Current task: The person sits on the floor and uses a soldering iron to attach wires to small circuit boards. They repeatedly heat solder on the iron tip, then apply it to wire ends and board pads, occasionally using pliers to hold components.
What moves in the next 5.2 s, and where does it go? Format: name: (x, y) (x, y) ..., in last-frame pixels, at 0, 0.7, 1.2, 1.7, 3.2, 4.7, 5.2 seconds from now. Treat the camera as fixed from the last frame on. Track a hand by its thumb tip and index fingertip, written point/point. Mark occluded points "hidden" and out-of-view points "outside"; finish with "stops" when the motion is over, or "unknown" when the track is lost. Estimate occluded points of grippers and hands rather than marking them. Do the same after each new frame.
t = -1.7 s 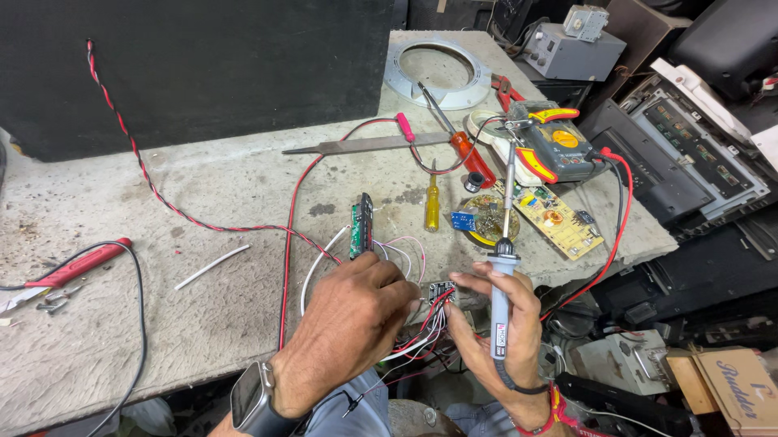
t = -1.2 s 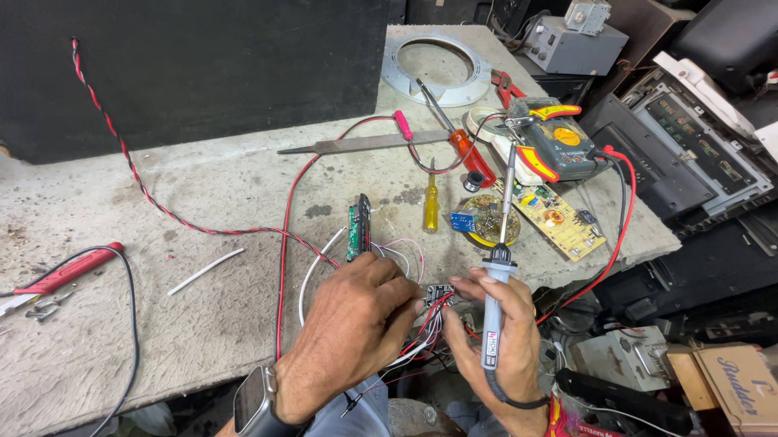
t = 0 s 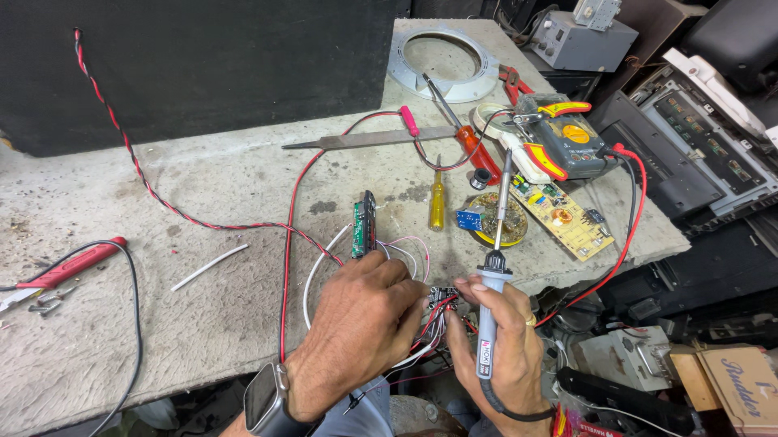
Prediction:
grey soldering iron: (492, 279) (509, 283) (507, 269) (510, 268) (506, 269) (499, 267) (363, 114)
black and green audio player module: (363, 225) (363, 225) (364, 209) (357, 221) (352, 215) (296, 198) (300, 195)
thin white wires: (401, 252) (405, 252) (400, 257) (360, 205) (323, 195) (262, 160) (265, 147)
thin pink wires: (419, 242) (419, 242) (419, 242) (402, 250) (397, 237) (309, 153) (295, 155)
left hand: (420, 307)/(417, 296) (417, 295)/(420, 279) (384, 242)/(382, 241) (339, 207)/(339, 205) (303, 179)/(305, 175) (208, 112)/(208, 115) (238, 113)/(241, 112)
right hand: (450, 312)/(481, 285) (451, 316)/(499, 291) (450, 310)/(502, 283) (451, 305)/(503, 281) (453, 307)/(501, 276) (468, 308)/(492, 268) (336, 173)/(350, 139)

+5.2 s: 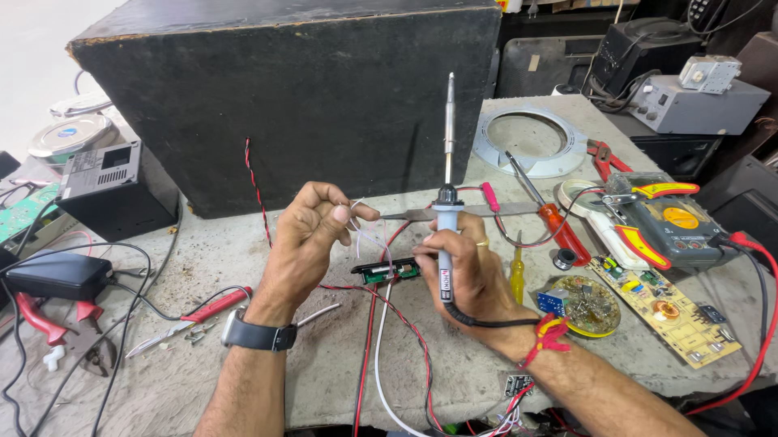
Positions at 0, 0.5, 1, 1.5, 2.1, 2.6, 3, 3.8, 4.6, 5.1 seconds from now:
grey soldering iron: (447, 209) (408, 214) (409, 214) (407, 214) (430, 197) (490, 165) (485, 167) (479, 168) stops
black and green audio player module: (388, 271) (358, 277) (351, 279) (353, 279) (369, 274) (373, 264) (383, 265) (389, 265) (370, 273) (370, 273)
thin white wires: (363, 231) (358, 232) (357, 243) (352, 249) (393, 259) (412, 246) (407, 246) (404, 224) (407, 252) (385, 256)
thin pink wires: (387, 239) (381, 245) (385, 245) (385, 245) (391, 230) (432, 214) (425, 213) (420, 217) (429, 217) (421, 237)
left hand: (347, 207)/(348, 206) (345, 212)/(347, 211) (370, 298)/(349, 220) (379, 288)/(375, 275) (376, 277)/(367, 275) (378, 275)/(352, 253) (383, 269)/(386, 261) (411, 256)/(409, 240) (391, 229)/(388, 231) (382, 243)/(376, 250)
right hand: (420, 256)/(436, 232) (393, 276)/(404, 239) (393, 279)/(401, 235) (395, 274)/(399, 237) (403, 267)/(423, 217) (439, 230)/(486, 179) (435, 234)/(481, 185) (428, 236)/(473, 188) (429, 233)/(473, 181) (434, 234)/(470, 187)

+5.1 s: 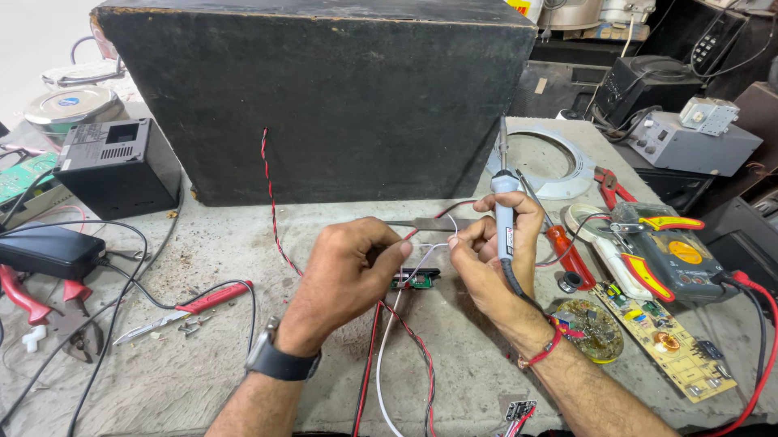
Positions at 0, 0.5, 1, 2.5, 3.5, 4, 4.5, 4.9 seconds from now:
grey soldering iron: (504, 185) (505, 202) (538, 193) (673, 306) (561, 307) (541, 318) outside (651, 405)
round yellow flux tin: (587, 331) (587, 331) (587, 331) (586, 324) (498, 314) (489, 320) (670, 336) (641, 332)
thin white wires: (407, 262) (367, 271) (391, 259) (481, 312) (463, 306) (461, 308) (474, 305) (475, 308)
thin pink wires: (438, 245) (439, 265) (443, 259) (384, 242) stops
left hand: (404, 248)/(396, 255) (329, 269)/(314, 268) (396, 260)/(393, 255) (473, 321)/(477, 311) (460, 316)/(460, 306) (455, 317)/(454, 309) (463, 315)/(461, 306) (463, 316)/(461, 309)
right hand: (454, 244)/(495, 199) (470, 253)/(495, 203) (469, 253)/(526, 206) (570, 348)/(658, 316) (485, 345)/(532, 330) (479, 353)/(512, 343) (631, 349)/(745, 345) (566, 423)/(642, 424)

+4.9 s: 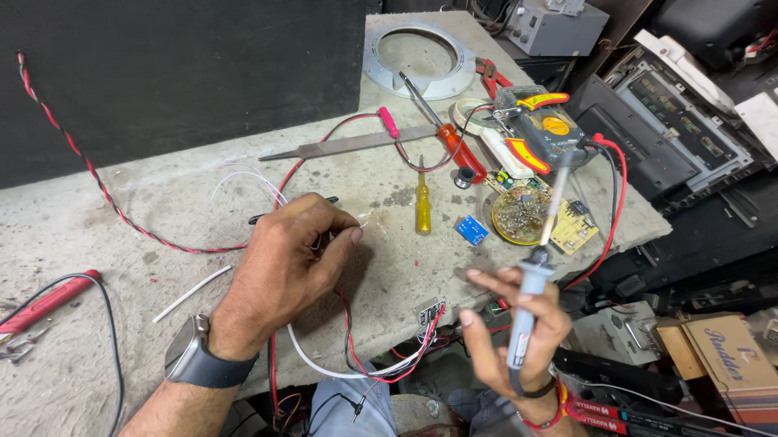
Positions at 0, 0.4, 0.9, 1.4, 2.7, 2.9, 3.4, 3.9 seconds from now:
grey soldering iron: (535, 272) (486, 275) (467, 233) (452, 238) (532, 228) (507, 235) (502, 235) (501, 236)
small black circuit board with wires: (433, 313) (429, 309) (419, 281) (411, 289) stops
thin white wires: (363, 223) (355, 223) (343, 222) (339, 227) (333, 231) stops
left hand: (354, 235)/(352, 229) (363, 257)/(359, 249) (390, 296)/(386, 283) (388, 299)/(389, 285) (375, 300)/(367, 297) stops
right hand: (469, 309)/(529, 291) (435, 313)/(471, 308) (429, 296)/(460, 259) (428, 301)/(447, 257) (565, 192)/(552, 216) (533, 199)/(526, 222) (525, 200)/(518, 218) (521, 201)/(516, 219)

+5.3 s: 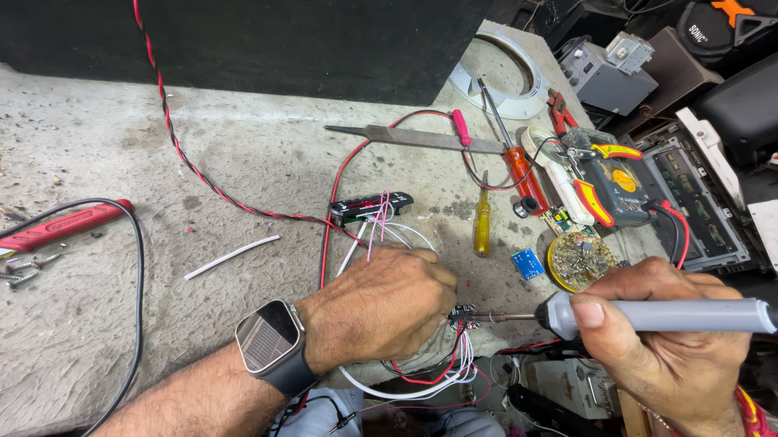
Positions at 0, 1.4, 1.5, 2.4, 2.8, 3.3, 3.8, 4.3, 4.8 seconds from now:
grey soldering iron: (577, 314) (660, 294) (583, 293) (495, 282) (550, 252) (548, 312) (547, 305) (553, 306) (742, 361)
small black circuit board with wires: (463, 317) (463, 317) (463, 317) (427, 308) (447, 317) (471, 328) (475, 327) (464, 321) (464, 321)
left hand: (431, 320)/(424, 318) (426, 318)/(423, 315) (425, 319)/(431, 311) (406, 316)/(429, 208) (445, 323)/(448, 301) (447, 325)/(444, 312) (446, 333)/(460, 320) (447, 333)/(441, 327) (425, 322)/(426, 310)
right hand: (582, 301)/(590, 301) (633, 327)/(665, 311) (551, 330)/(584, 306) (415, 327)/(479, 302) (469, 312)/(548, 271) (475, 355)/(552, 327) (474, 345)/(549, 321) (488, 362)/(560, 327) (747, 376)/(700, 347)

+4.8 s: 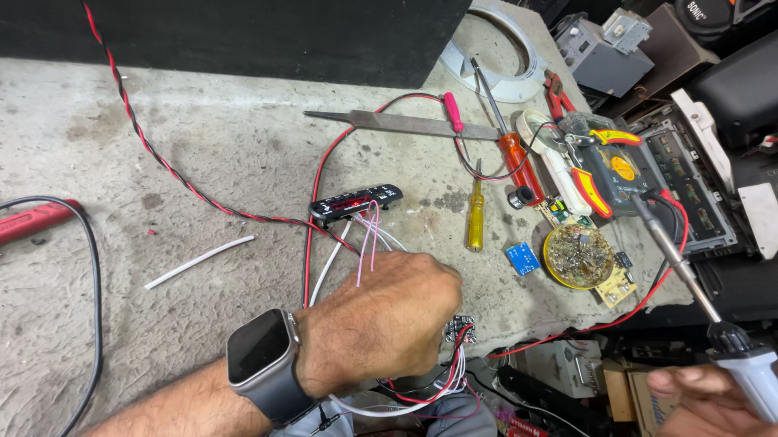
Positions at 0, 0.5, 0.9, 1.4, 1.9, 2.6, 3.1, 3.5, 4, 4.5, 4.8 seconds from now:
grey soldering iron: (744, 362) (686, 344) (611, 292) (596, 292) (594, 312) (718, 309) (718, 277) (703, 277) (686, 270) (691, 269) (747, 274)
thin white wires: (388, 238) (389, 240) (388, 240) (388, 240) (391, 239) (385, 239) (375, 248) (370, 246) (375, 244) (383, 238) (377, 235)
left hand: (417, 333)/(419, 320) (416, 339)/(425, 324) (415, 338)/(427, 322) (421, 338)/(425, 326) (424, 334)/(428, 323) (418, 337)/(421, 321) (414, 322)/(422, 322) (408, 336)/(405, 334) (409, 327)/(407, 332) (433, 318)/(421, 317) (408, 320)/(408, 314)
right hand: (748, 377)/(700, 347) (750, 333)/(707, 323) (669, 268)/(648, 281) (646, 270)/(623, 273) (652, 303)/(631, 294) (725, 290)/(698, 295) outside/(759, 282) (764, 262)/(738, 276) (745, 255)/(726, 273) (749, 254)/(728, 274) outside/(746, 271)

